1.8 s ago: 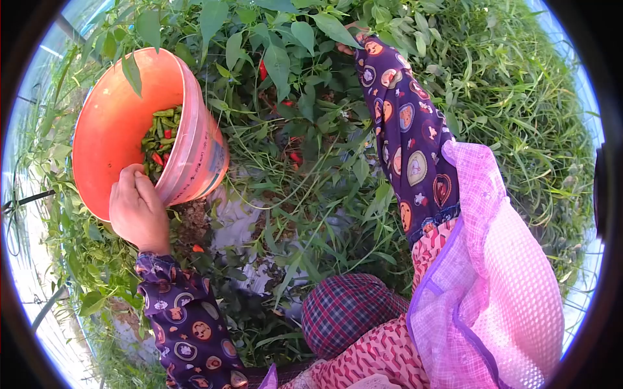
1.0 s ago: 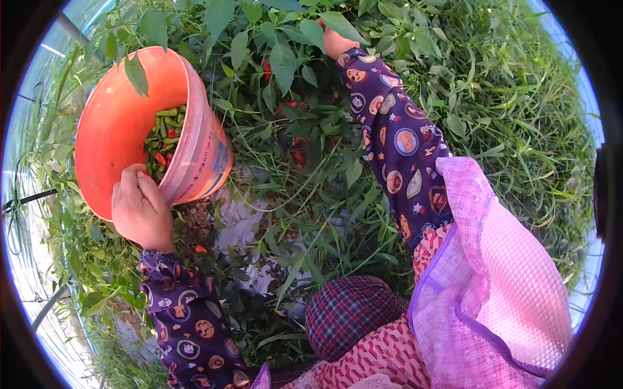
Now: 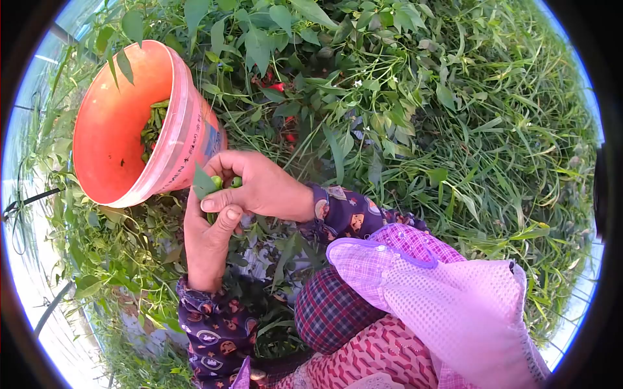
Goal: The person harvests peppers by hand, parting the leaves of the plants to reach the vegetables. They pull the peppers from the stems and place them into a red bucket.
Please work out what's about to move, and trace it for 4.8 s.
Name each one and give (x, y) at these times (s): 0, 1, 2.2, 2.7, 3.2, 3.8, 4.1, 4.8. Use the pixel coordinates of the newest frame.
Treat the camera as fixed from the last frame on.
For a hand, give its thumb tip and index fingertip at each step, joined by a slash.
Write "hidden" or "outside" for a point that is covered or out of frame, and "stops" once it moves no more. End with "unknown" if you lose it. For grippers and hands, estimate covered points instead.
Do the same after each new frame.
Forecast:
red plastic bucket: (148, 124) (150, 121) (144, 122) (144, 121) (144, 126) (143, 127) (152, 134) (148, 158)
left hand: (237, 208)/(220, 178) (129, 147)/(135, 156) (127, 150)/(133, 162) (134, 147)/(139, 164) (130, 150)/(135, 163) (138, 157)/(137, 161) (161, 166)/(147, 174) (165, 180)/(164, 163)
right hand: (207, 204)/(205, 187) (204, 76)/(206, 80) (226, 116)/(226, 109) (197, 132)/(195, 117) (317, 137)/(305, 124) (339, 201)/(334, 180) (357, 222)/(346, 201) (364, 271)/(361, 243)

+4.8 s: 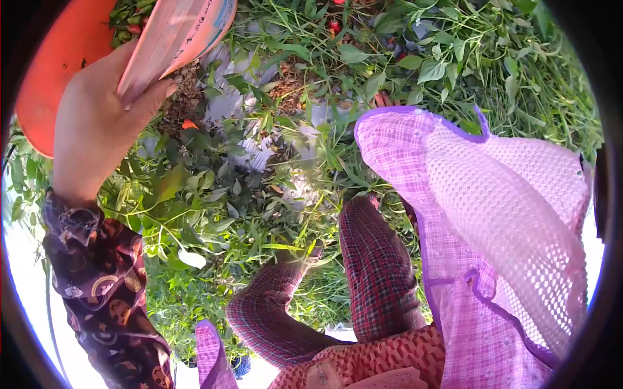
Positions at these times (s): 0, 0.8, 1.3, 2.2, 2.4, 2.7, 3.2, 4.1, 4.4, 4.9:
red plastic bucket: (122, 49) (101, 29) (92, 40) (103, 43) (66, 31) stops
left hand: (158, 82)/(154, 52) (152, 108)/(143, 80) (148, 116)/(149, 82) (159, 159)/(161, 98) unknown
right hand: (387, 192)/(392, 165) (407, 328)/(414, 308) (412, 315)/(417, 304) unknown

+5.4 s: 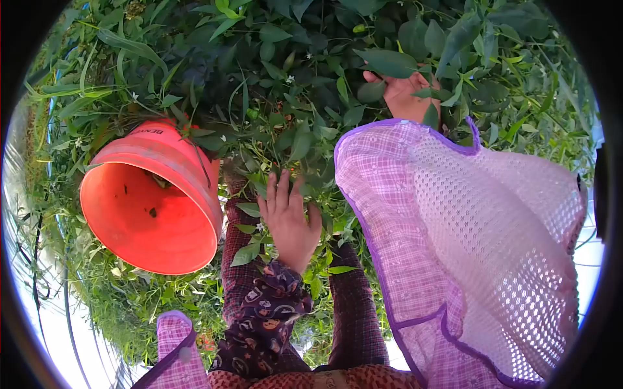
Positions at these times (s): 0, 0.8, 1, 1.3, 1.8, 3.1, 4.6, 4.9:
green pepper with leaves: hidden hidden hidden hidden hidden (299, 99) (138, 238) hidden
left hand: (308, 205)/(299, 179) (313, 205)/(310, 191) (312, 204)/(307, 189) (307, 200)/(302, 188) (307, 197)/(305, 185) (305, 176)/(303, 162) (307, 177)/(307, 181) (310, 188)/(311, 189)
right hand: (402, 64)/(387, 54) (327, 162)/(321, 150) (296, 49)/(295, 50) (297, 38)/(301, 20) (271, 54)/(290, 39) (310, 104)/(318, 95) (169, 250)/(154, 224) (231, 54)/(231, 37)

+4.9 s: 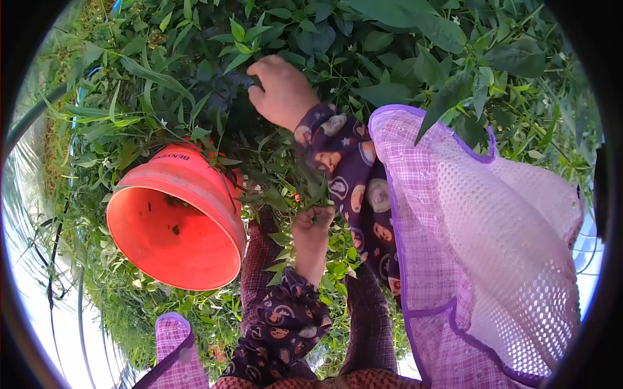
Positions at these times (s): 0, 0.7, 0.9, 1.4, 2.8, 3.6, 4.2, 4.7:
bunch of green peppers: hidden hidden hidden hidden hidden hidden (298, 214) (289, 229)
leafy pepper branch: hidden hidden (305, 79) (263, 121) (273, 119) (293, 169) (306, 168) (294, 163)
left hand: (327, 211)/(328, 212) (327, 210)/(328, 213) (314, 198)/(308, 190) (288, 190)/(298, 177) (297, 190)/(280, 172) (309, 207)/(293, 192) (316, 214)/(307, 203) (305, 231)/(295, 223)
right hand: (253, 88)/(252, 71) (296, 65)/(301, 56) (319, 92)/(312, 84) (307, 199)/(297, 176) (307, 190)/(298, 158) (307, 211)/(297, 197) (310, 179)/(310, 171) (293, 169)/(296, 174)

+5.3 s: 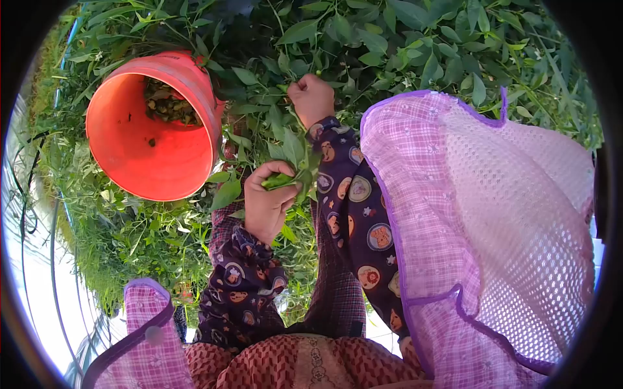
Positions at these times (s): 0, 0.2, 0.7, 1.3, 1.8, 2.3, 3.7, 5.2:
bunch of green peppers: (278, 181) (212, 193) hidden hidden hidden hidden hidden hidden
leafy pepper branch: (290, 83) (297, 71) hidden hidden hidden hidden hidden hidden
leafy pepper branch: hidden hidden hidden (291, 109) (297, 112) (321, 119) (330, 116) (315, 126)
left hand: (295, 186)/(286, 170) (229, 191)/(214, 174) (306, 35)/outside (307, 160)/(304, 153) (291, 163)/(286, 152) (329, 144)/(330, 150) (337, 150)/(338, 147) (337, 173)/(330, 140)
right hand: (290, 85)/(298, 88) (301, 92)/(310, 97) (269, 123)/(278, 121) (316, 93)/(324, 71) (319, 144)/(328, 121) (322, 196)/(323, 175) (340, 193)/(349, 173) (326, 150)/(321, 132)

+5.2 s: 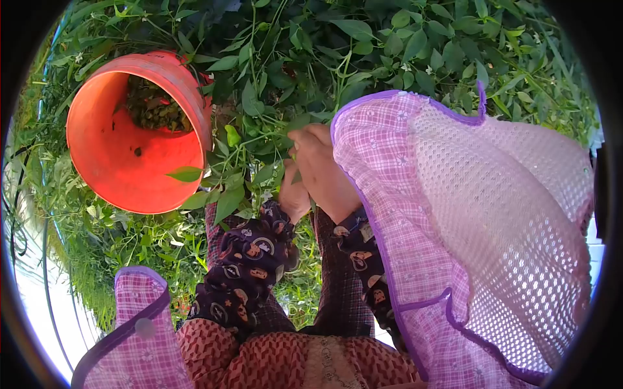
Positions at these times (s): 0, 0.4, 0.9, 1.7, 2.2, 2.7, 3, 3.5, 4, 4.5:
light green pepper: (233, 135) (233, 135) (233, 135) (233, 135) (257, 167) hidden hidden hidden hidden hidden
small green pepper: hidden (304, 99) (316, 124) hidden hidden hidden hidden hidden hidden hidden
light green pepper: hidden hidden hidden hidden hidden hidden hidden (287, 30) (286, 82) hidden
left hand: (317, 173)/(308, 140) (326, 155)/(326, 143) (335, 157)/(336, 145) (317, 140)/(326, 155) (258, 168)/(277, 145) (307, 132)/(319, 143) (302, 144)/(312, 153) (293, 120)/(301, 113) (288, 123)/(299, 130) (293, 143)/(297, 139)
right hand: (301, 151)/(294, 133) (340, 156)/(341, 142) (315, 132)/(327, 121) (322, 177)/(322, 159) (257, 172)/(276, 163) (144, 197)/(152, 156) outside (297, 28)/(288, 18) (299, 83)/(293, 74) (289, 81)/(305, 77)

